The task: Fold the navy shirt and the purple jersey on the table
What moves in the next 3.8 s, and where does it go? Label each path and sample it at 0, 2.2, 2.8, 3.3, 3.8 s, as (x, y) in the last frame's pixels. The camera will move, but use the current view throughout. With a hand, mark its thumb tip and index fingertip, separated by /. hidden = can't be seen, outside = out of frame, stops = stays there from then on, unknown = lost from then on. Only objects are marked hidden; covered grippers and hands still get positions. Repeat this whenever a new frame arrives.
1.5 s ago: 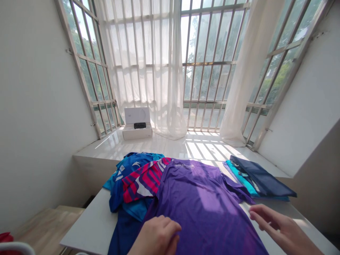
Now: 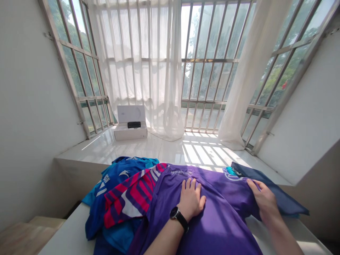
purple jersey with a pink striped sleeve: (199, 216) (202, 218) (194, 211) stops
left hand: (207, 197)/(201, 184) (214, 191)/(212, 188) (217, 185)/(218, 196) unknown
right hand: (246, 179)/(248, 181) (236, 180)/(233, 181) (223, 183)/(221, 185) (218, 184)/(215, 187) (214, 187)/(210, 191)

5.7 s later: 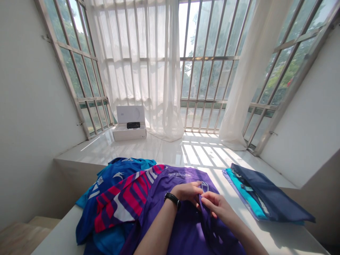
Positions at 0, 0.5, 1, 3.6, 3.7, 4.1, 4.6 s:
purple jersey with a pink striped sleeve: (189, 216) (189, 217) (189, 217) (188, 218) (187, 219) (194, 228) (195, 236)
left hand: (202, 197)/(204, 184) (199, 200)/(206, 186) (204, 201)/(207, 186) (205, 207)/(207, 189) unknown
right hand: (200, 198)/(199, 203) (202, 198)/(198, 202) (203, 195)/(200, 199) (207, 199)/(208, 205) (207, 199)/(208, 204) (210, 197)/(209, 203) (218, 185)/(210, 181)

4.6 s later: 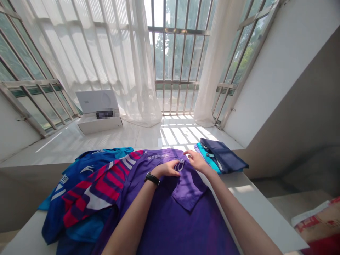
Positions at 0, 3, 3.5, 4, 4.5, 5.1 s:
purple jersey with a pink striped sleeve: (171, 200) (166, 219) (162, 215) (164, 213) (167, 203) (168, 198)
left hand: (180, 176)/(183, 166) (187, 179)/(192, 177) (178, 177)/(186, 176) (178, 168)/(174, 162) (170, 162)/(167, 153) (168, 159)/(163, 155)

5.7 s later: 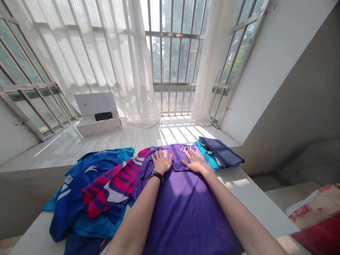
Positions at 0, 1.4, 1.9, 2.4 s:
purple jersey with a pink striped sleeve: (182, 195) (179, 187) (180, 197) (175, 202)
left hand: (172, 154)/(166, 151) (183, 158)/(181, 152) (184, 159)/(181, 152) (189, 162)/(185, 155)
right hand: (181, 161)/(185, 151) (185, 155)/(185, 152) outside outside

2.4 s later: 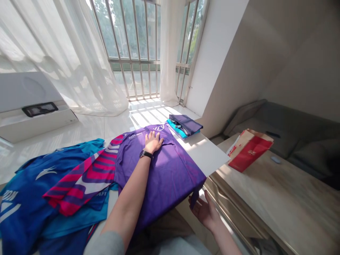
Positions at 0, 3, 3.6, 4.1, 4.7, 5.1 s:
left hand: (163, 138)/(159, 134) (193, 168)/(191, 166) (193, 179)/(198, 178) (196, 162)/(196, 164) (187, 150)/(185, 146) (169, 143)/(165, 137)

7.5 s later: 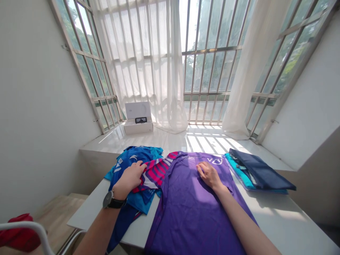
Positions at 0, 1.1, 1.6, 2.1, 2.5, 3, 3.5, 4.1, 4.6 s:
left hand: (137, 179)/(146, 169) (137, 164)/(138, 166) (170, 143)/(167, 148) (179, 157)/(179, 156) (174, 160)/(174, 159) (169, 161)/(168, 161) (169, 158)/(168, 159) (173, 157)/(171, 158) (173, 157)/(172, 158)
right hand: (198, 166)/(195, 168) (199, 166)/(196, 168) (201, 160)/(198, 163) (195, 168)/(195, 163) (193, 164)/(193, 162) (193, 165)/(195, 164) (192, 157)/(194, 156) (193, 163)/(193, 157) (196, 168)/(200, 165)

